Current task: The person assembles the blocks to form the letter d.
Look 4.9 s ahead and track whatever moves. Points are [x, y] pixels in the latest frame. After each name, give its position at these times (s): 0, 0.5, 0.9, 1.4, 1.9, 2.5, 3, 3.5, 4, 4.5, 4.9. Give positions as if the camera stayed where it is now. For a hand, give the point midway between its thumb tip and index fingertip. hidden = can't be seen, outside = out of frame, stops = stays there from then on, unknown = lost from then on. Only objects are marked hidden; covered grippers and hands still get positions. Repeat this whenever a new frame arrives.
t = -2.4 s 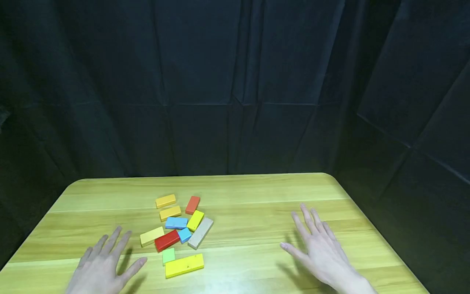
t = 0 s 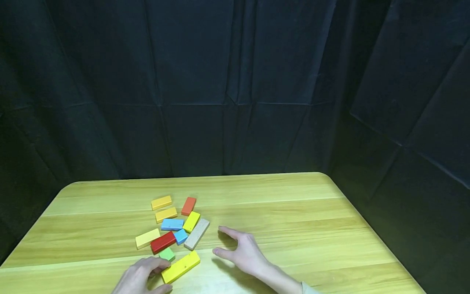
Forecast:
long yellow block: [181, 267] [184, 275] [184, 275] [187, 276] [187, 277] [194, 278] [201, 280] [214, 278] [231, 278] [244, 280] [252, 279]
long gray-beige block: [197, 234] [197, 234] [196, 234] [196, 233] [198, 234] [204, 236] [211, 235] [224, 233] [239, 233] [249, 234] [250, 237]
left hand: [184, 271] [193, 275] [199, 270] [201, 271] [200, 272] [204, 271] [210, 272] [224, 271] [239, 272] [252, 274] [259, 273]
right hand: [225, 232] [213, 229] [211, 229] [210, 228] [212, 229] [216, 232] [223, 231] [236, 229] [250, 229] [259, 228] [260, 232]

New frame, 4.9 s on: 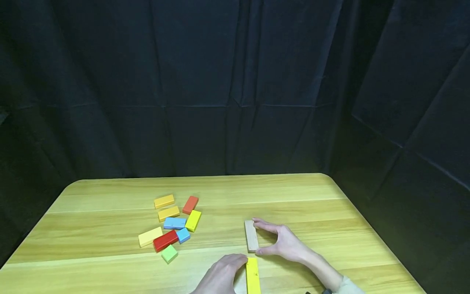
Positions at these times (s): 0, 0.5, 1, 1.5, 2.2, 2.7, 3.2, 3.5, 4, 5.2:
left hand: [260, 272] [260, 272] [262, 270] [265, 273] [266, 273] [264, 272] [263, 271] [257, 265] [237, 256] [180, 228]
right hand: [261, 231] [261, 231] [261, 234] [261, 236] [262, 246] stops

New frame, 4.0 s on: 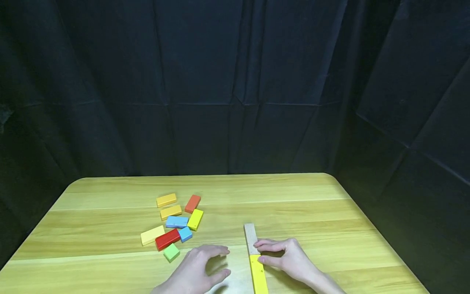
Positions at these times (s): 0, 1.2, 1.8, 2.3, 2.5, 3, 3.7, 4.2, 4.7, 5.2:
pale yellow block: [153, 235] [153, 235] [153, 235] [153, 234] [152, 231] [152, 231] [153, 232] [152, 230] [152, 226] [156, 225]
left hand: [239, 255] [182, 227] [173, 228] [172, 228] [170, 225] [169, 227] [170, 229] [169, 227] [168, 223] [171, 222]

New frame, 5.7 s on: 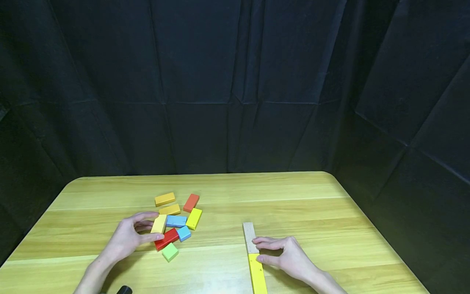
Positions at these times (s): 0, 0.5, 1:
pale yellow block: [159, 225] [164, 224] [178, 223]
left hand: [174, 220] [179, 221] [193, 221]

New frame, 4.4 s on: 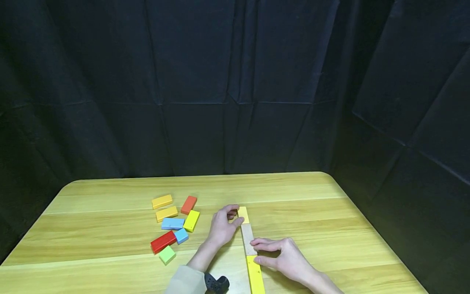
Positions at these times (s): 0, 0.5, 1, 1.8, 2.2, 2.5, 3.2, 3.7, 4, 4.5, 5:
left hand: [250, 209] [250, 209] [250, 210] [250, 209] [249, 210] [246, 212] [235, 218] [221, 216] [210, 215] [202, 213] [204, 216]

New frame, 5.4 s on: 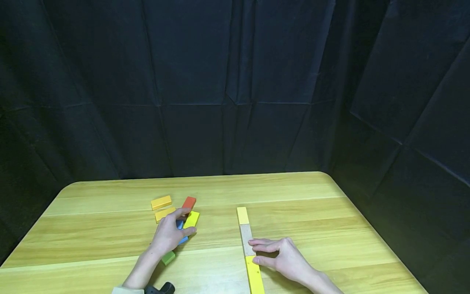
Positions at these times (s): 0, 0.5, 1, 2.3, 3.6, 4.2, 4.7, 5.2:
short bright yellow block: [192, 220] [194, 222] [194, 222] [196, 221] [223, 213] [232, 203] [234, 200] [236, 198]
left hand: [204, 216] [206, 218] [207, 218] [209, 218] [233, 209] [240, 201] [243, 197] [245, 194]

